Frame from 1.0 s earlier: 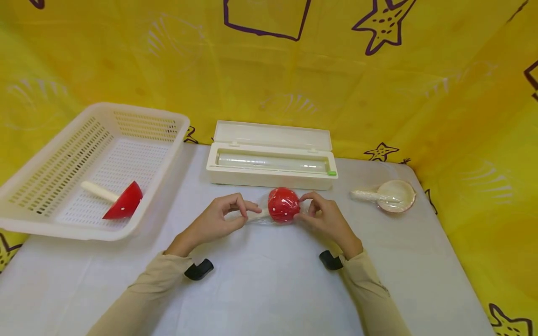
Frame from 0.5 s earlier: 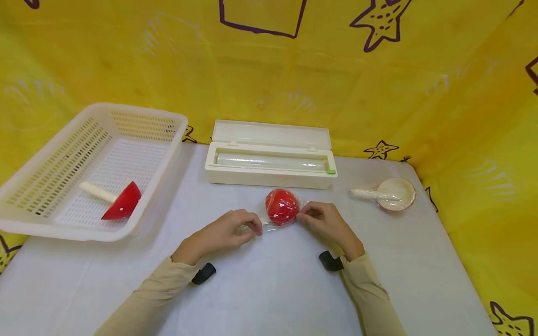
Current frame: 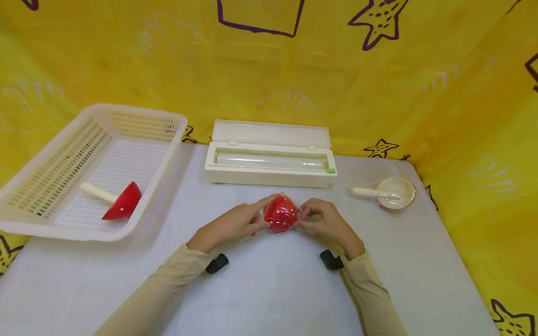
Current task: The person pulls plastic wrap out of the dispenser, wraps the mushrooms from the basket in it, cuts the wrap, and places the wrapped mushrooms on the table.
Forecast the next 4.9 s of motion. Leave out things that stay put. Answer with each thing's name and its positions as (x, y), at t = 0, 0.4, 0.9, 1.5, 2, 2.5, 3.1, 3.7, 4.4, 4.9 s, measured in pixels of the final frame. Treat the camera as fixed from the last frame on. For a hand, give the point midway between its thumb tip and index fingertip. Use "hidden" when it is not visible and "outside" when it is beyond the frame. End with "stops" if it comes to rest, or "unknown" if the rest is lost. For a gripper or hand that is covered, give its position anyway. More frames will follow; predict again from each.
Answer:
plastic-wrapped red toy mushroom: (279, 215) (279, 217) (279, 220) (281, 221) (284, 220) (286, 217) (287, 210) (292, 206) (328, 205) (376, 210)
left hand: (270, 213) (266, 216) (257, 236) (258, 228) (259, 226) (260, 223) (254, 219) (256, 217) (254, 206) (235, 174)
right hand: (296, 224) (292, 216) (294, 222) (289, 212) (287, 209) (289, 209) (296, 207) (301, 204) (339, 201) (391, 210)

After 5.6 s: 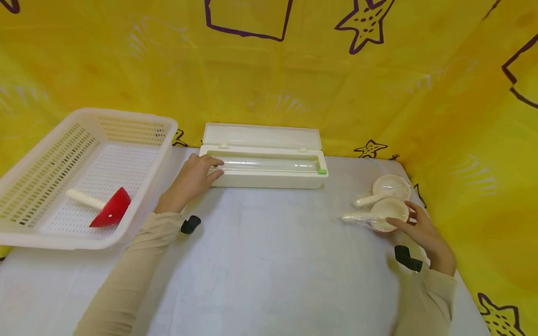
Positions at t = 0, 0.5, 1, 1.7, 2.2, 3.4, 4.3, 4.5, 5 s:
plastic-wrapped red toy mushroom: (387, 191) (383, 191) (375, 189) stops
left hand: (218, 168) (217, 170) (216, 168) (217, 164) (216, 160) (215, 162) (215, 158) (214, 156) (214, 149)
right hand: (399, 210) (392, 185) (320, 171) (298, 173) (299, 167) (303, 160) (307, 163) (307, 161) (312, 154)

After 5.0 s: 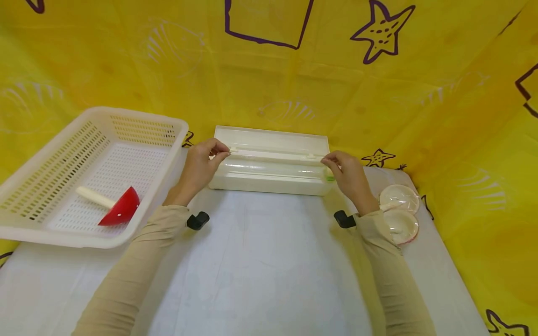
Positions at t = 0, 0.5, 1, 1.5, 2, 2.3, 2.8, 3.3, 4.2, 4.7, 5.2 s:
sheet of clear plastic wrap: (274, 163) (276, 159) (277, 155) (279, 153) (280, 152) (281, 151) (283, 153) (283, 168) (281, 200) (277, 223) (272, 229)
left hand: (224, 152) (223, 144) (221, 137) (220, 134) (219, 130) (217, 127) (214, 129) (210, 155) (203, 220) (204, 268) (208, 281)
right hand: (322, 161) (328, 155) (336, 148) (343, 144) (350, 142) (353, 141) (359, 145) (361, 169) (366, 224) (352, 263) (334, 278)

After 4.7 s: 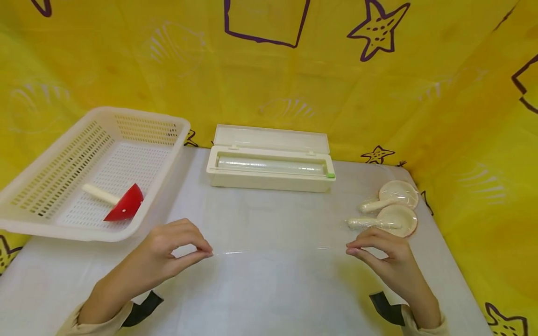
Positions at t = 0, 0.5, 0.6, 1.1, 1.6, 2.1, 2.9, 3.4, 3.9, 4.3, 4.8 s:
sheet of clear plastic wrap: (276, 217) (272, 224) stops
left hand: (205, 260) (210, 273) (210, 273) (211, 272) (211, 273) (212, 276) (200, 262) (168, 234) (130, 212) (119, 204) (121, 205)
right hand: (349, 256) (332, 271) (330, 271) (322, 273) stops

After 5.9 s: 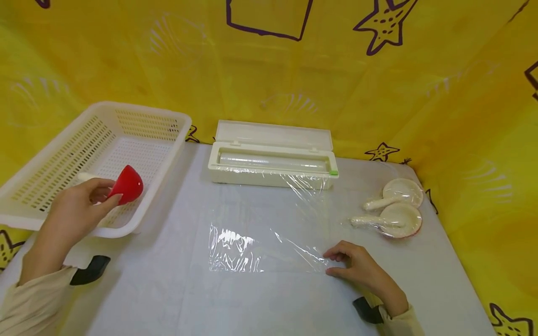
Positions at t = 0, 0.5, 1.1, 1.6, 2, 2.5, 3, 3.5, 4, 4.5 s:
red toy mushroom with white stem: (119, 185) (118, 176) (159, 179) (230, 191) (255, 199) (280, 206) (280, 210) (280, 209) (281, 212) (280, 214)
sheet of clear plastic wrap: (270, 224) (271, 224) (271, 224) (271, 224) (273, 226) (286, 233) (284, 234) (284, 234) (283, 238) (272, 235)
left hand: (111, 193) (111, 188) (154, 193) (227, 206) (257, 215) (286, 220) (288, 222) (290, 221) (287, 223) (261, 226)

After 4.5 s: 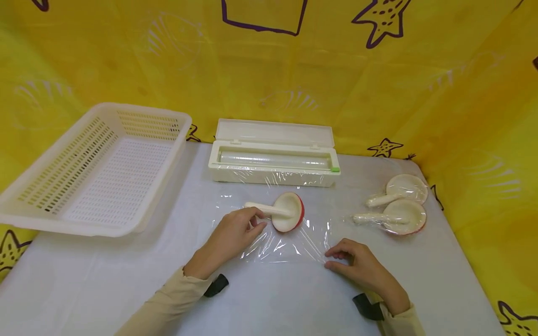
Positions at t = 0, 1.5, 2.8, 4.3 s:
red toy mushroom with white stem: (281, 211) (281, 211) (282, 199) (282, 194)
sheet of clear plastic wrap: (273, 233) (272, 229) (274, 203) (275, 191)
left hand: (261, 225) (213, 253) (219, 201) (246, 185)
right hand: (323, 265) (329, 263) (343, 220) (309, 189)

